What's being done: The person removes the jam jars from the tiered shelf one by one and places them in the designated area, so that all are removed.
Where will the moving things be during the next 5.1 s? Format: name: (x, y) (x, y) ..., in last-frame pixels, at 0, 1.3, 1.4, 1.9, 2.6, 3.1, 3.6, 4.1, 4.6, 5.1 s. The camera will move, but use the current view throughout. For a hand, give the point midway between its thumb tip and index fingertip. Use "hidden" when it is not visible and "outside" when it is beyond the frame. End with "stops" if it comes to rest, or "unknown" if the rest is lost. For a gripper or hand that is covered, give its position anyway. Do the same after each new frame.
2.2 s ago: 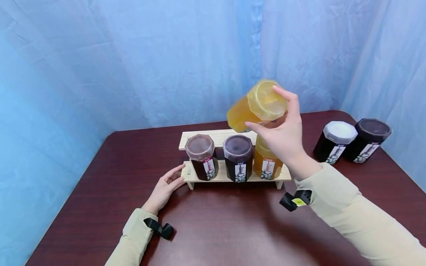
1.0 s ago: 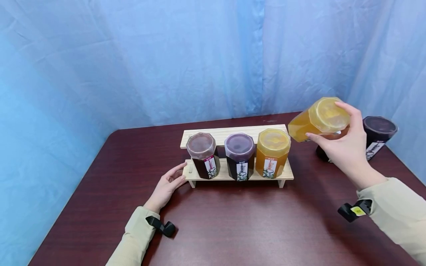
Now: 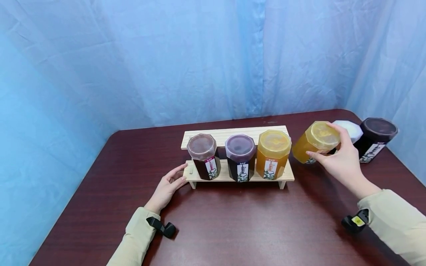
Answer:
yellow jam jar with yellow lid: (315, 143) (307, 147) (307, 147) (307, 145) (307, 143) (308, 143) (308, 143) (309, 139) stops
right hand: (319, 137) (309, 142) (309, 142) (308, 139) (308, 136) (307, 137) (313, 138) (317, 143) (308, 141) (289, 144)

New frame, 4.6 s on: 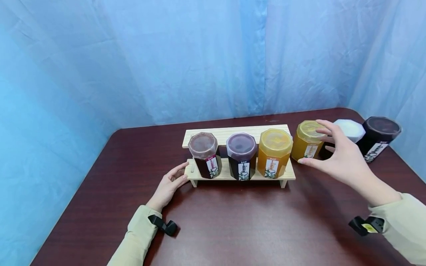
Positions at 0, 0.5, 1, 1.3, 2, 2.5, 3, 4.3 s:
orange jam jar with yellow lid: (274, 154) (274, 154) (274, 154) (274, 154) (274, 153) (274, 153) (274, 153) (308, 155)
right hand: (310, 140) (291, 143) (275, 149) (274, 151) (274, 151) (274, 151) (273, 151) (309, 155)

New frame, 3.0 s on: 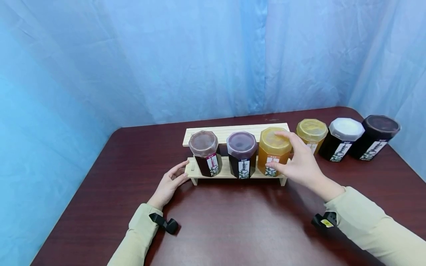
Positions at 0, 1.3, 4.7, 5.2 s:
orange jam jar with yellow lid: (274, 151) (308, 153) hidden (393, 163)
right hand: (273, 149) (309, 153) unknown

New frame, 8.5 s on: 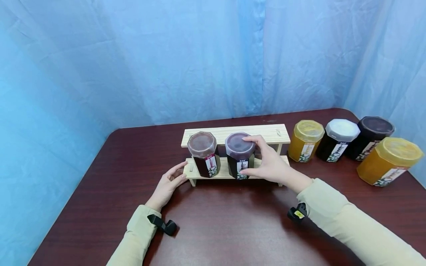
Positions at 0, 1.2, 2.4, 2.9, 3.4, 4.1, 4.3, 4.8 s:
dark jam jar with purple lid: (240, 155) (240, 155) (253, 153) (272, 157) (294, 162) (329, 163) (338, 164) (347, 165)
right hand: (245, 155) (243, 154) (256, 153) (276, 158) (298, 163) (333, 164) (340, 163) (349, 163)

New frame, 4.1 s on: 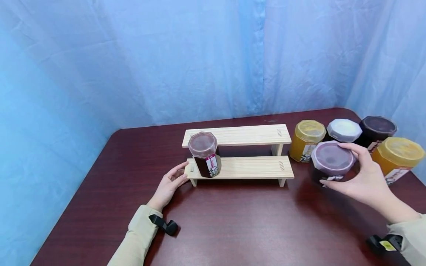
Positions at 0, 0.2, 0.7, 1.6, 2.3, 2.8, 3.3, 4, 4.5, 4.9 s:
dark jam jar with purple lid: (331, 163) (340, 164) (348, 165) (353, 168) (353, 165) stops
right hand: (334, 164) (342, 164) (351, 164) (356, 162) (360, 163) (358, 160) (361, 160) (364, 167) (339, 173) (313, 171)

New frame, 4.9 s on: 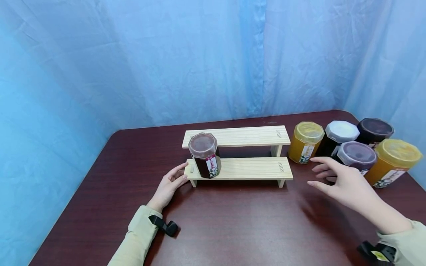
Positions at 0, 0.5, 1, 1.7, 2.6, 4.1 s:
right hand: (312, 172) (286, 168) (269, 164) (249, 158) (219, 151) (208, 154)

